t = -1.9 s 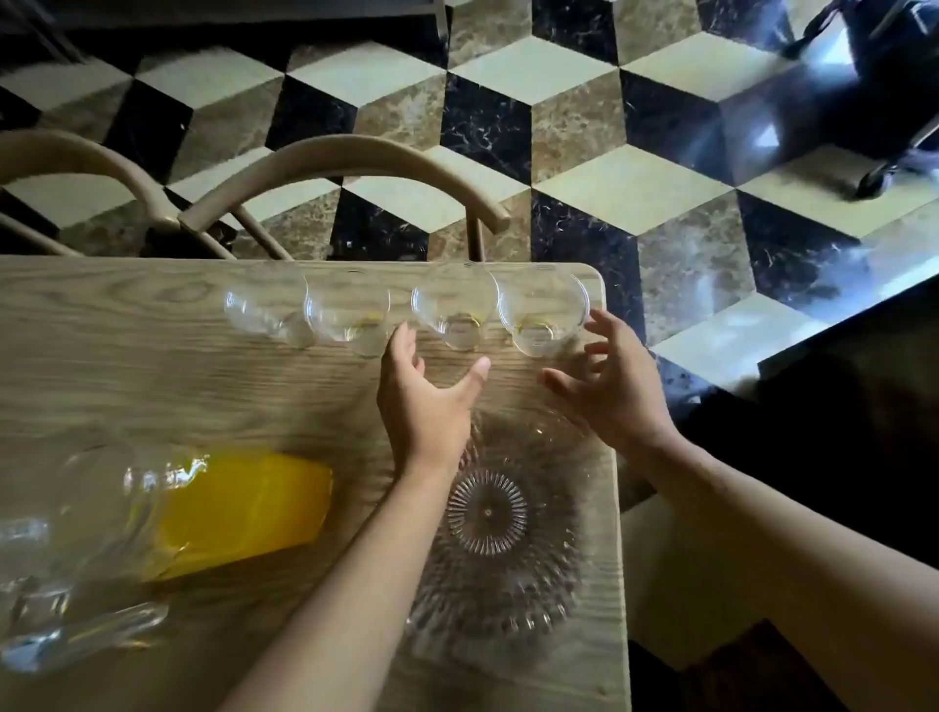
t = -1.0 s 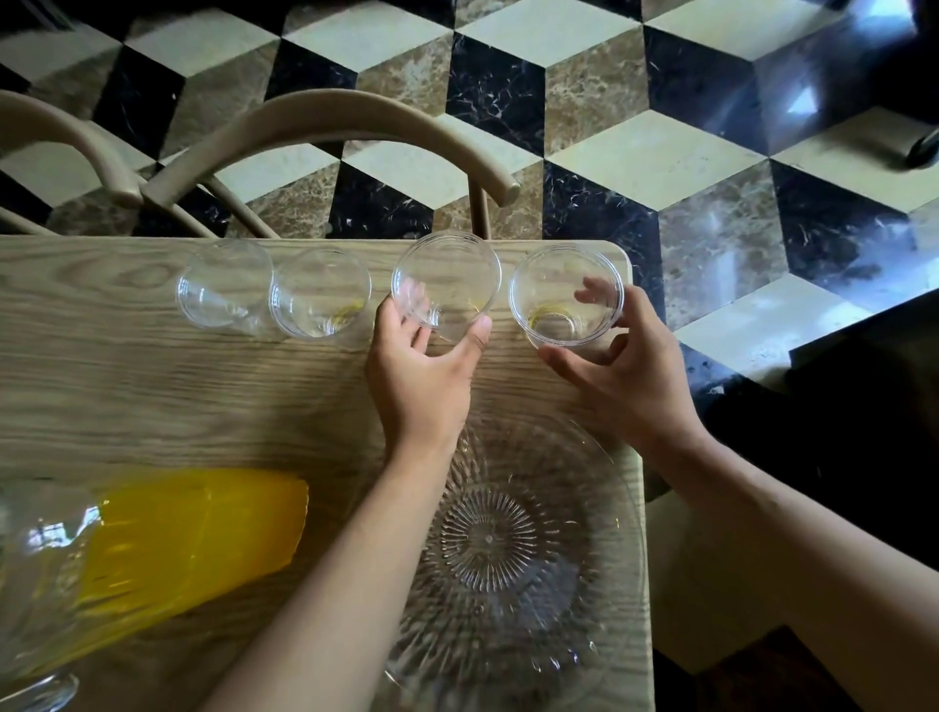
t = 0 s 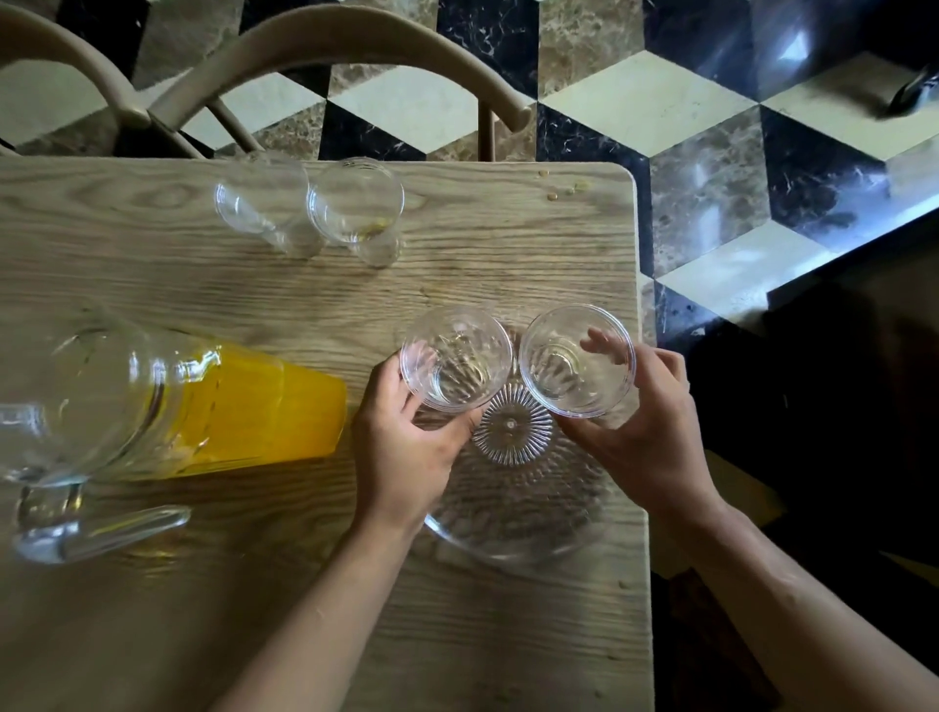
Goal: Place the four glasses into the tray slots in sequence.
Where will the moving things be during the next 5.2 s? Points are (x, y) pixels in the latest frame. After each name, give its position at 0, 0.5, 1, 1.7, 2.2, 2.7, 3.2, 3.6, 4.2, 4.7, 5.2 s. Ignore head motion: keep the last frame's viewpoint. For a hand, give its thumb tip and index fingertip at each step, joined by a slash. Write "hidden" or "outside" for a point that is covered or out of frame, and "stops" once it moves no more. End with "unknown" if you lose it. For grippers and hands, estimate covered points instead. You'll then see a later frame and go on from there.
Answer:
clear plastic cup: (359, 210) (359, 210) (359, 210) (359, 210) (359, 210) (359, 210) (359, 210) (360, 208) (307, 95) outside (644, 450)
clear plastic cup: (268, 203) (268, 203) (268, 203) (268, 203) (268, 203) (268, 203) (268, 203) (267, 199) (128, 88) hidden (372, 489)
left hand: (487, 406)/(422, 345) (481, 417)/(430, 346) (489, 421)/(416, 340) (491, 479)/(372, 356) (282, 172)/outside (237, 230)/(137, 87) (291, 286)/(252, 209) (312, 274)/(279, 216) (219, 199)/(192, 128) (107, 155)/outside (448, 514)/(369, 421)
right hand: (553, 422)/(587, 343) (547, 431)/(581, 351) (548, 431)/(584, 353) (556, 464)/(664, 324) (373, 258)/(475, 19) (377, 254)/(400, 97) (444, 271)/(425, 195) (375, 271)/(375, 198) (324, 182)/(342, 78) (475, 173)/outside (592, 530)/(631, 388)

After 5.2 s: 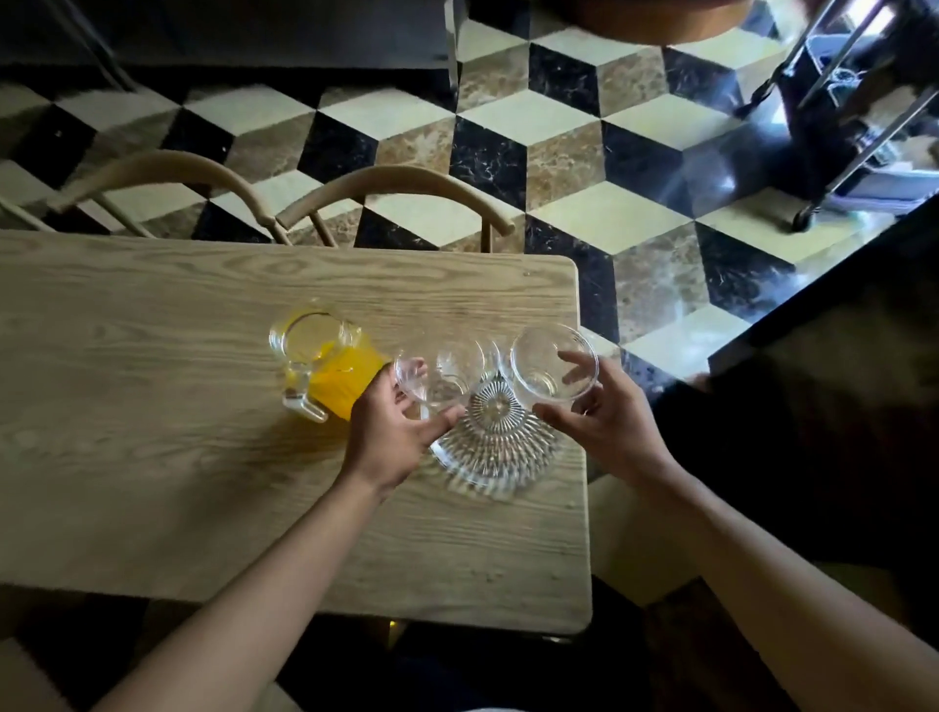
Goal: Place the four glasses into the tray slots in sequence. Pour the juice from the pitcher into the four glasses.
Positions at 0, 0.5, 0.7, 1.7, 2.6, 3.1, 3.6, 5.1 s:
clear plastic cup: (553, 366) (533, 424) stops
clear plastic cup: (437, 373) (453, 425) (460, 428) (462, 425) stops
left hand: (464, 415)/(425, 368) (466, 467)/(434, 421) (473, 467)/(445, 421) (466, 465)/(429, 418) (455, 469)/(422, 423) (438, 519)/(398, 474) (320, 507)/(274, 475) (334, 419)/(341, 357)
right hand: (534, 412)/(556, 354) (521, 465)/(543, 415) (520, 474)/(543, 423) (524, 471)/(551, 418) (532, 472)/(561, 420) (522, 514)/(553, 477) (360, 468)/(374, 438) (313, 400)/(300, 415)

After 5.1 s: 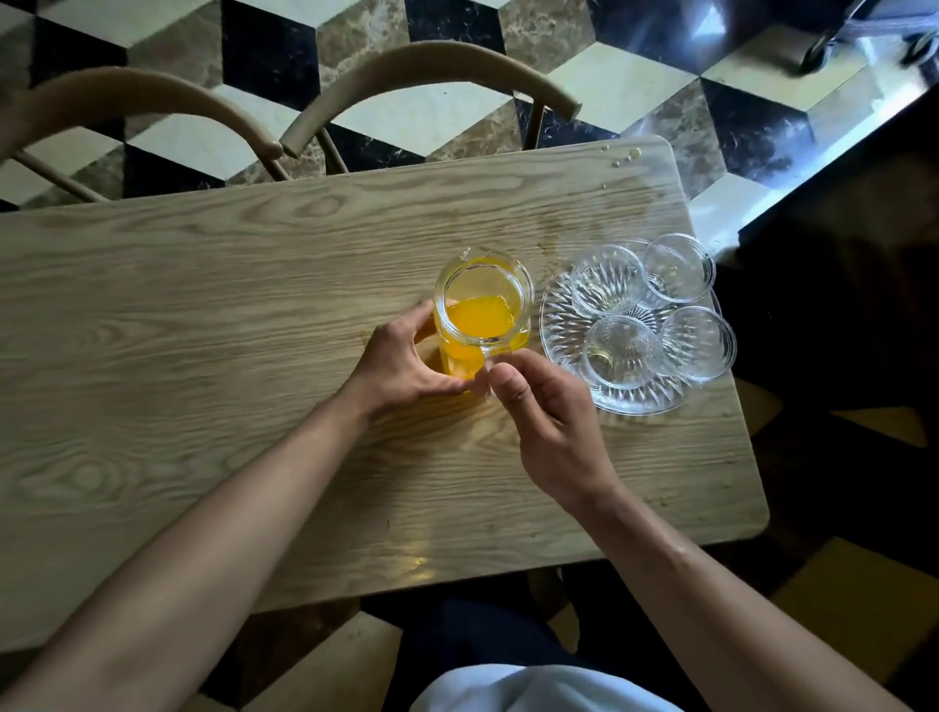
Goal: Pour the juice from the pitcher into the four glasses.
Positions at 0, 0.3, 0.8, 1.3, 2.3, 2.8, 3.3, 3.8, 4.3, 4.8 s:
glass pitcher of orange juice: (483, 316) (489, 373) (693, 498) (857, 457) (832, 376) (809, 372) (814, 371) stops
left hand: (477, 381)/(455, 309) (508, 443)/(464, 382) (683, 538)/(625, 484) (819, 499)/(754, 443) (861, 424)/(774, 393) (849, 413)/(767, 383) (860, 414)/(794, 386) (870, 413)/(820, 389) (870, 405)/(824, 390) (873, 406)/(825, 395)
right hand: (498, 368)/(478, 389) (527, 424)/(508, 454) (781, 532)/(766, 568) outside (900, 342)/(889, 382) (851, 327)/(853, 367) (816, 319)/(845, 361) (812, 311)/(831, 353) (804, 298)/(825, 341) (786, 299)/(812, 343)

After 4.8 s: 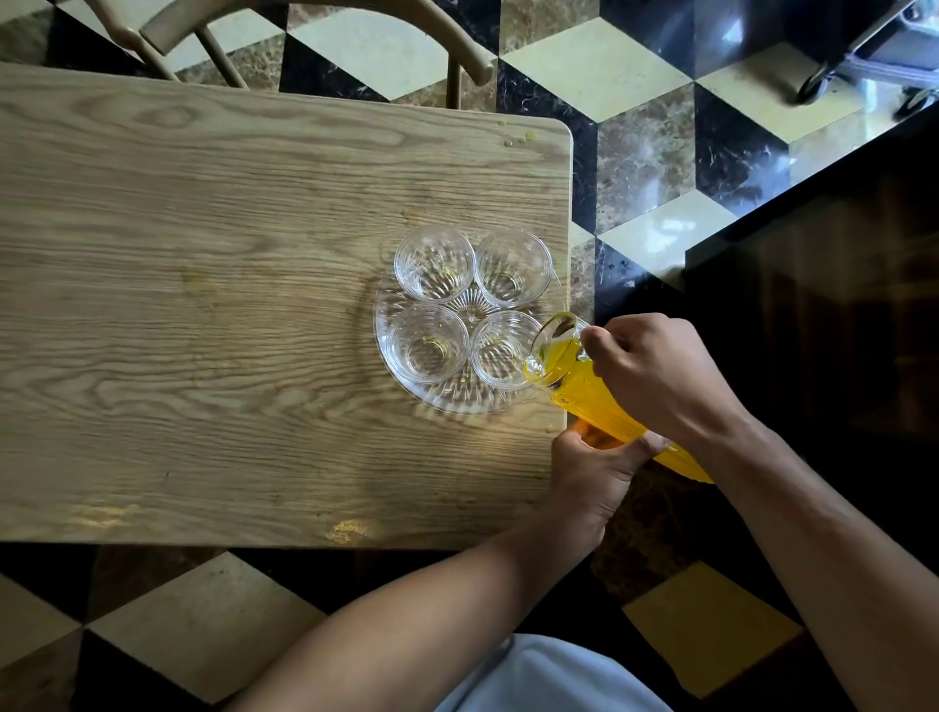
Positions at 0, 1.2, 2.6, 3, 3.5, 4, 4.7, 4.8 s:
glass pitcher of orange juice: (610, 398) (615, 407) (615, 411) (617, 397) (636, 364) (641, 311) (632, 292) (632, 290)
left hand: (665, 448)/(636, 428) (682, 450)/(655, 433) (674, 455)/(644, 437) (653, 447)/(627, 426) (672, 407)/(635, 390) (684, 345)/(645, 340) (700, 305)/(643, 322) (700, 303)/(644, 321)
right hand: (584, 321)/(604, 373) (583, 324)/(618, 376) (578, 324)/(613, 375) (596, 315)/(612, 360) (635, 284)/(638, 334) (623, 226)/(635, 274) (588, 217)/(616, 256) (586, 217)/(615, 255)

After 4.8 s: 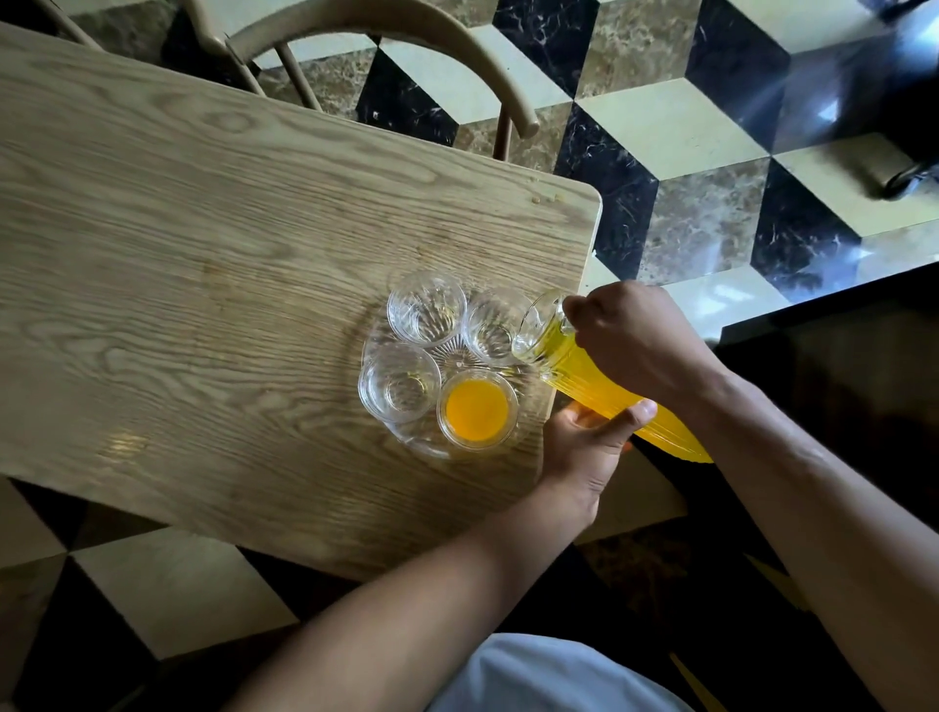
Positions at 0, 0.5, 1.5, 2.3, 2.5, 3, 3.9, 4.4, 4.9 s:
glass pitcher of orange juice: (610, 379) (609, 378) (610, 379) (609, 381) (609, 381) (609, 381) (573, 345) (558, 341) (540, 346)
left hand: (670, 411)/(625, 409) (669, 410)/(636, 413) (671, 403)/(641, 412) (668, 407)/(635, 416) (663, 406)/(632, 411) (654, 399)/(604, 421) (616, 359)/(561, 396) (604, 354)/(546, 393) (580, 344)/(536, 392)
right hand: (576, 297)/(599, 341) (568, 298)/(594, 333) (562, 294)/(588, 321) (558, 280)/(579, 322) (556, 282)/(575, 324) (569, 286)/(576, 324) (517, 241)/(533, 289) (489, 242)/(511, 284) (465, 247)/(493, 287)

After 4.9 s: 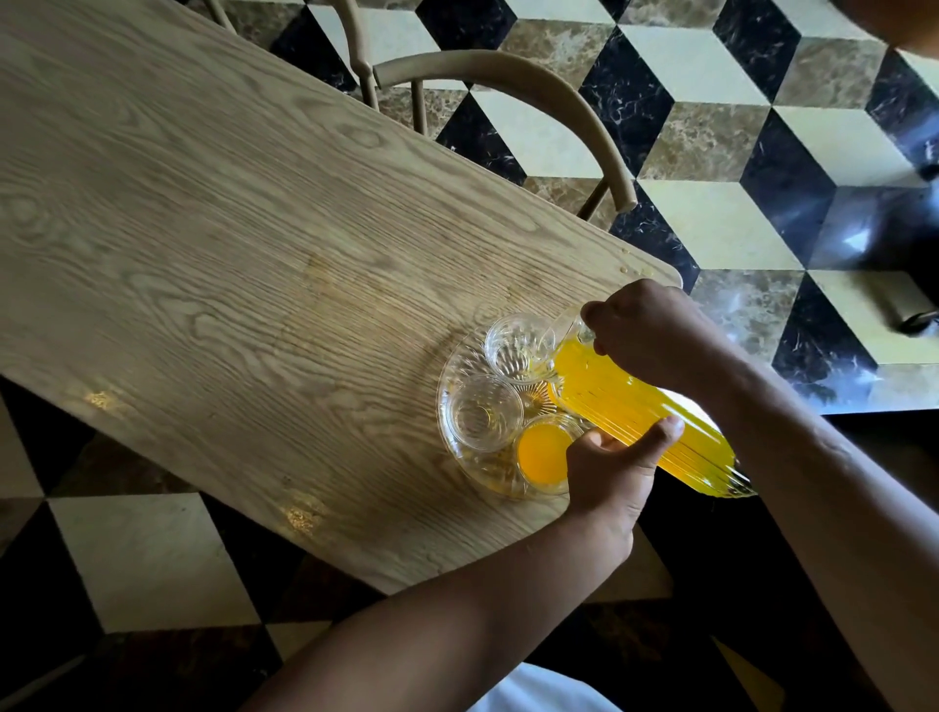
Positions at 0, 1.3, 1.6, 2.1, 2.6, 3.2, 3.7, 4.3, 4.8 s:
glass pitcher of orange juice: (643, 408) (639, 406) (639, 411) (640, 410) (640, 413) (650, 414) (628, 457) (600, 486) (587, 489)
left hand: (694, 417)/(621, 449) (690, 414)/(626, 450) (695, 422)/(628, 454) (697, 424)/(634, 454) (696, 426)/(629, 456) (711, 436)/(631, 457) (691, 491)/(611, 493) (659, 524)/(605, 517) (649, 526)/(590, 522)
right hand: (592, 304)/(602, 344) (591, 303)/(600, 338) (592, 307)/(600, 343) (592, 308)/(601, 345) (593, 306)/(605, 345) (617, 307)/(625, 349) (584, 356)/(602, 400) (554, 385)/(575, 426) (542, 387)/(561, 425)

